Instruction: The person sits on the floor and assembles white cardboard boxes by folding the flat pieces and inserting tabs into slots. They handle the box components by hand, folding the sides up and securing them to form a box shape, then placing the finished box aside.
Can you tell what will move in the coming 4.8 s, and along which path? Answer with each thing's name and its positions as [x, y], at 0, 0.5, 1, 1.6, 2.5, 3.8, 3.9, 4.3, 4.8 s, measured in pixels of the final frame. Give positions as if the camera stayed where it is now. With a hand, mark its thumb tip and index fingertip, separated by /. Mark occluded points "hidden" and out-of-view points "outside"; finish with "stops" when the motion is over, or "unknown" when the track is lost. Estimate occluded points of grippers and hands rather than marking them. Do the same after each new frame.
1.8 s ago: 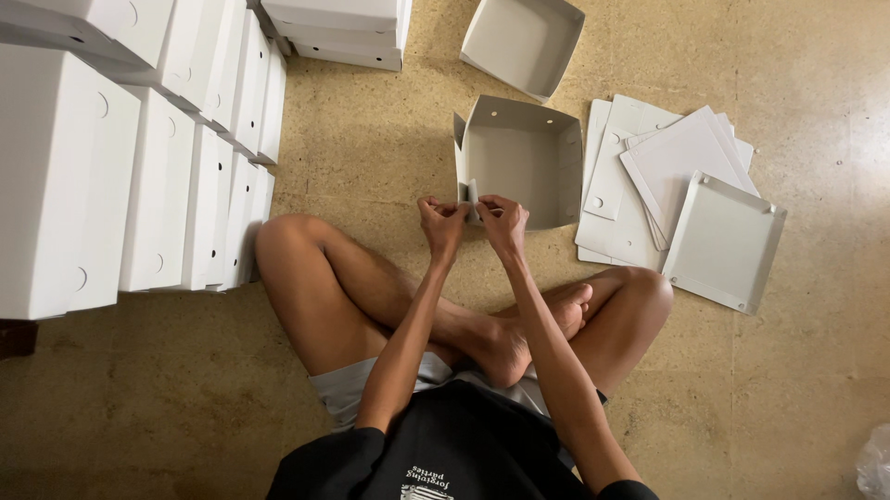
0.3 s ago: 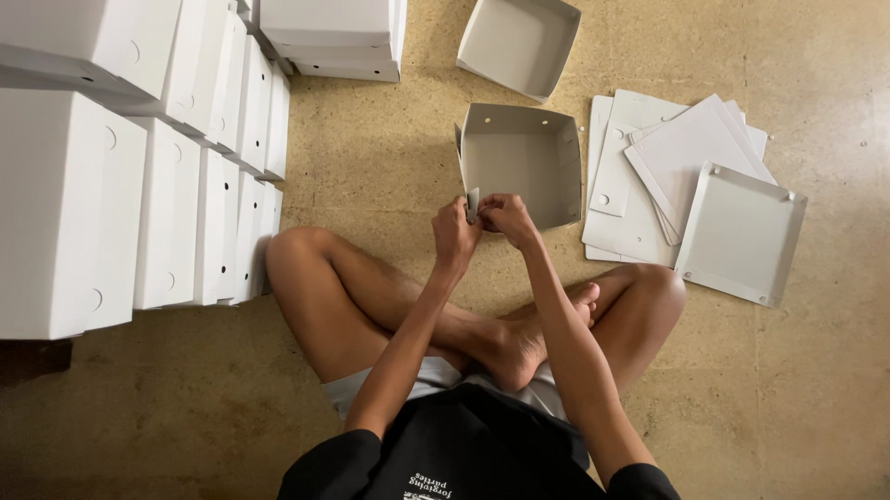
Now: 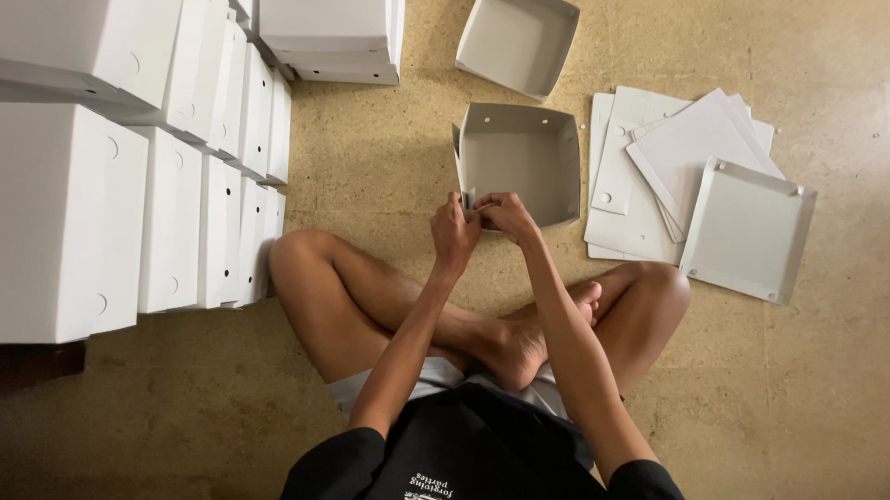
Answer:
white cardboard box base with holes: [519, 167] [519, 169] [521, 171] [519, 176] [517, 178] [513, 186] [512, 186] [510, 190] [500, 170]
left hand: [470, 213]/[462, 209] [468, 205]/[462, 201] [461, 175]/[446, 176] [456, 144]/[452, 125] [460, 137]/[449, 127] [458, 158]/[438, 159] [453, 160]/[438, 160] [446, 168]/[439, 160] [433, 195]/[430, 161]
right hand: [476, 211]/[473, 206] [473, 214]/[467, 212] [479, 179]/[479, 179] [478, 150]/[477, 140] [480, 150]/[481, 132] [457, 164]/[453, 161] [456, 167]/[451, 161] [456, 173]/[448, 171] [440, 199]/[434, 195]

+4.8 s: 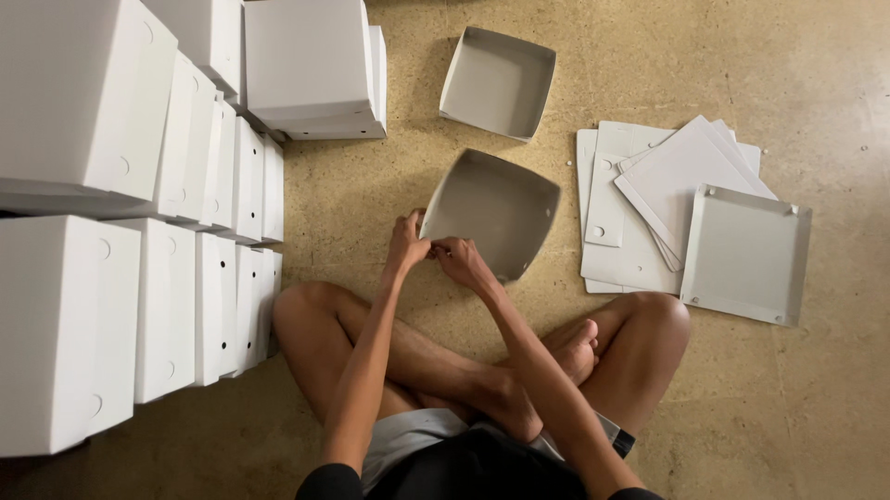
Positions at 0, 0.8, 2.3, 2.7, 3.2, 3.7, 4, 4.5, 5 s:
white cardboard box base with holes: [491, 215] [465, 241] [475, 256] [475, 256] [475, 256] [475, 256] [475, 256] [460, 297] [461, 295]
white cardboard box lid: [498, 83] [498, 83] [533, 38] [481, 177] [468, 225] [458, 241] [458, 242] [453, 235] [453, 233]
left hand: [427, 244]/[422, 210] [457, 306]/[409, 235] [420, 244]/[372, 221] [428, 184]/[421, 186] [435, 259]/[406, 243] [426, 282]/[395, 264] [423, 284]/[394, 262] [415, 283]/[383, 260] [417, 280]/[391, 266]
right hand: [434, 248]/[428, 244] [504, 286]/[519, 244] [610, 72]/[610, 77] [548, 219]/[537, 221] [521, 256]/[530, 251] [514, 276]/[525, 269] [513, 280]/[522, 272] [512, 272]/[521, 260] [514, 272]/[518, 262]

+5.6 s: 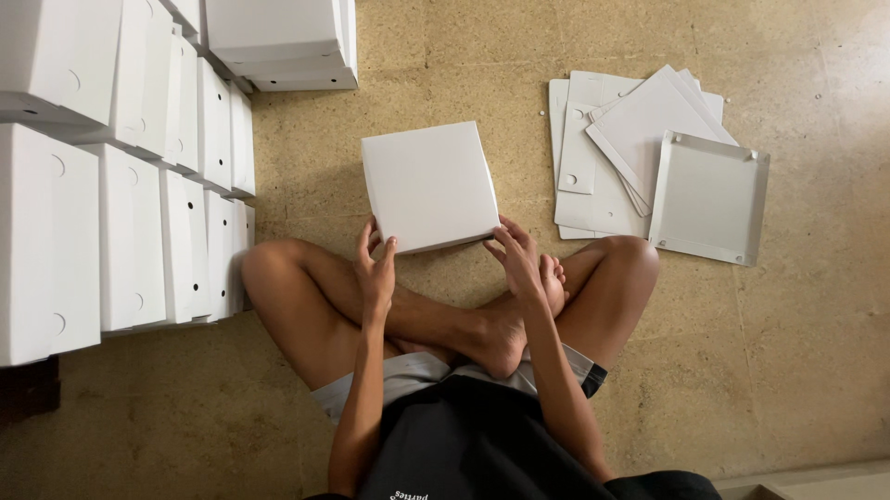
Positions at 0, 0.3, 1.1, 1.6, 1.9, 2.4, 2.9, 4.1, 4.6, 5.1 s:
white cardboard box base with holes: [442, 246] [443, 244] [454, 230] hidden hidden hidden hidden hidden [452, 241] [452, 241]
white cardboard box lid: [430, 186] [431, 186] [435, 173] [437, 177] [441, 181] [439, 178] [442, 183] stops
left hand: [394, 239]/[373, 219] [392, 238]/[373, 217] [407, 224]/[377, 204] [411, 133]/[389, 137] [410, 136]/[391, 144] [410, 135]/[390, 135] [412, 141]/[400, 139] [405, 149]/[393, 144] [400, 131]/[393, 138] [398, 130]/[395, 137]
right hand: [495, 229]/[496, 216] [496, 224]/[497, 216] [504, 200]/[504, 197] [452, 121]/[465, 105] [455, 123]/[464, 118] [455, 118]/[465, 114] [455, 121]/[465, 118] [468, 119]/[476, 119] [475, 117]/[479, 128] [477, 115]/[479, 136]

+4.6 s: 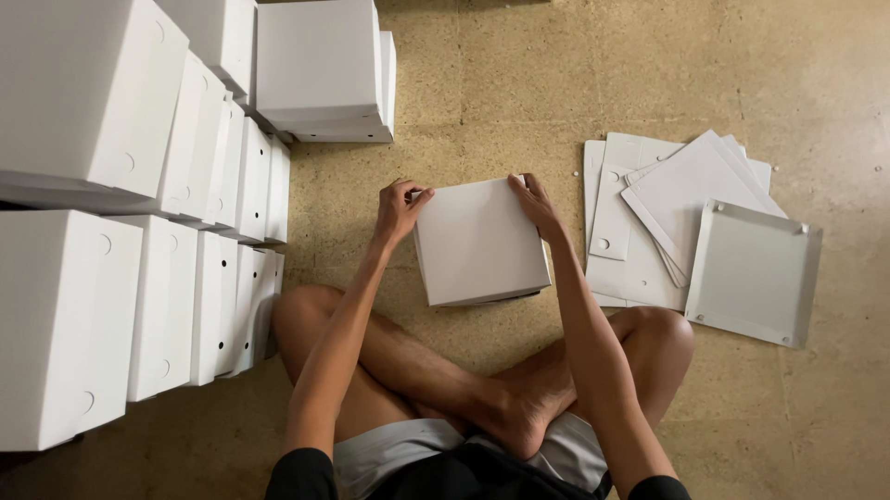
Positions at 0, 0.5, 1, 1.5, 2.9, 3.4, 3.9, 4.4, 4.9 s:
white cardboard box base with holes: [484, 297] [484, 297] [484, 297] hidden [471, 296] [472, 291] [471, 285] [470, 282] [466, 278]
white cardboard box lid: [480, 242] [479, 238] [473, 250] [469, 258] [465, 238] [465, 232] [461, 228] stops
left hand: [434, 189]/[426, 193] [433, 188]/[429, 193] [430, 210]/[414, 202] [435, 274]/[397, 261] [429, 280]/[417, 286] [426, 275]/[412, 277] [425, 274]/[414, 277] [425, 273]/[410, 269] [437, 206]/[401, 174]
right hand: [510, 176]/[513, 185] [512, 173]/[512, 191] [509, 192]/[517, 195] [512, 243]/[538, 236] [530, 262]/[530, 272] [528, 255]/[528, 261] [513, 258]/[523, 261] [513, 259]/[519, 255] [505, 202]/[513, 186]

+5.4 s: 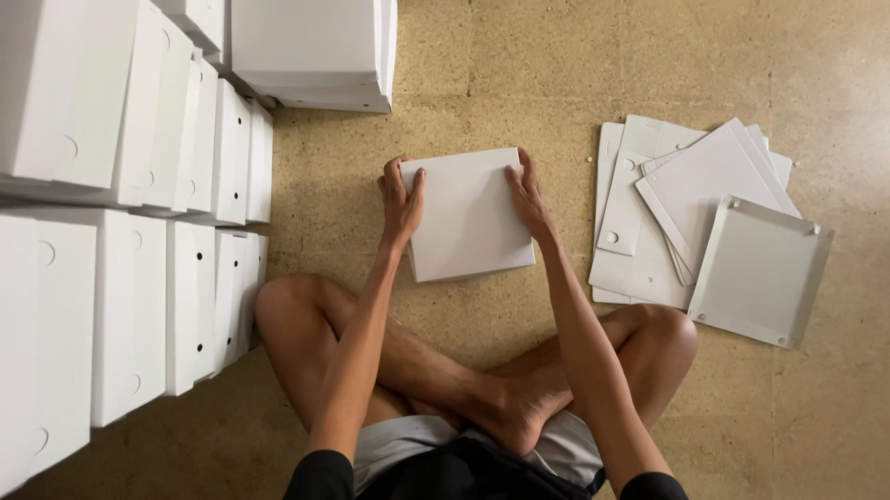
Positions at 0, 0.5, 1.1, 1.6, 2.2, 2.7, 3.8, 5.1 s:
white cardboard box base with holes: [473, 274] [469, 299] [464, 303] [467, 306] [415, 160] [306, 40] [295, 55] [295, 55]
white cardboard box lid: [466, 214] [468, 241] [467, 246] [466, 251] [400, 65] outside [290, 29] [290, 29]
flat grey cardboard piece with edge flaps: [759, 272] [759, 272] [759, 272] [759, 272] [759, 272] [759, 272] [755, 265] [452, 255]
left hand: [424, 174]/[409, 160] [418, 188]/[416, 177] [423, 213]/[409, 179] [417, 243]/[407, 215] [327, 204]/[332, 186] [398, 197]/[383, 184] [396, 229]/[377, 212] [461, 265]/[438, 211]
right hand: [510, 167]/[518, 146] [516, 197]/[521, 175] [513, 212]/[532, 178] [511, 246]/[534, 227] [465, 91]/[490, 69] outside [674, 276]/[722, 263] [468, 270]/[483, 238]

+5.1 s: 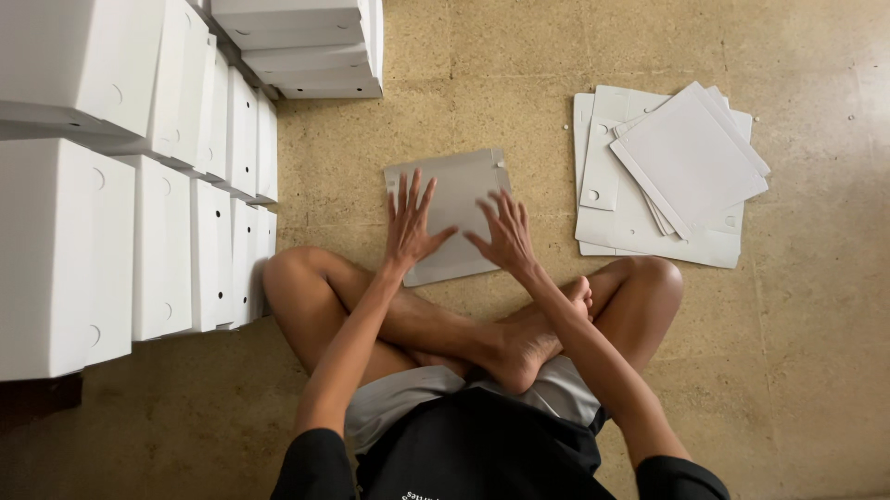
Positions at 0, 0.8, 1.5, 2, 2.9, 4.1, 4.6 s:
flat grey cardboard piece with edge flaps: [449, 217] [457, 204] [452, 204] [455, 216] [465, 208] [458, 191] [462, 190]
left hand: [458, 227]/[433, 177] [461, 206]/[444, 155] [448, 201]/[440, 158] [429, 160]/[434, 159] [450, 277]/[458, 243] [403, 253]/[414, 251] [409, 246]/[419, 253]
right hand: [465, 233]/[477, 202] [474, 184]/[494, 150] [466, 188]/[467, 150] [491, 164]/[490, 156] [479, 276]/[481, 240] [525, 246]/[511, 237] [525, 238]/[515, 240]

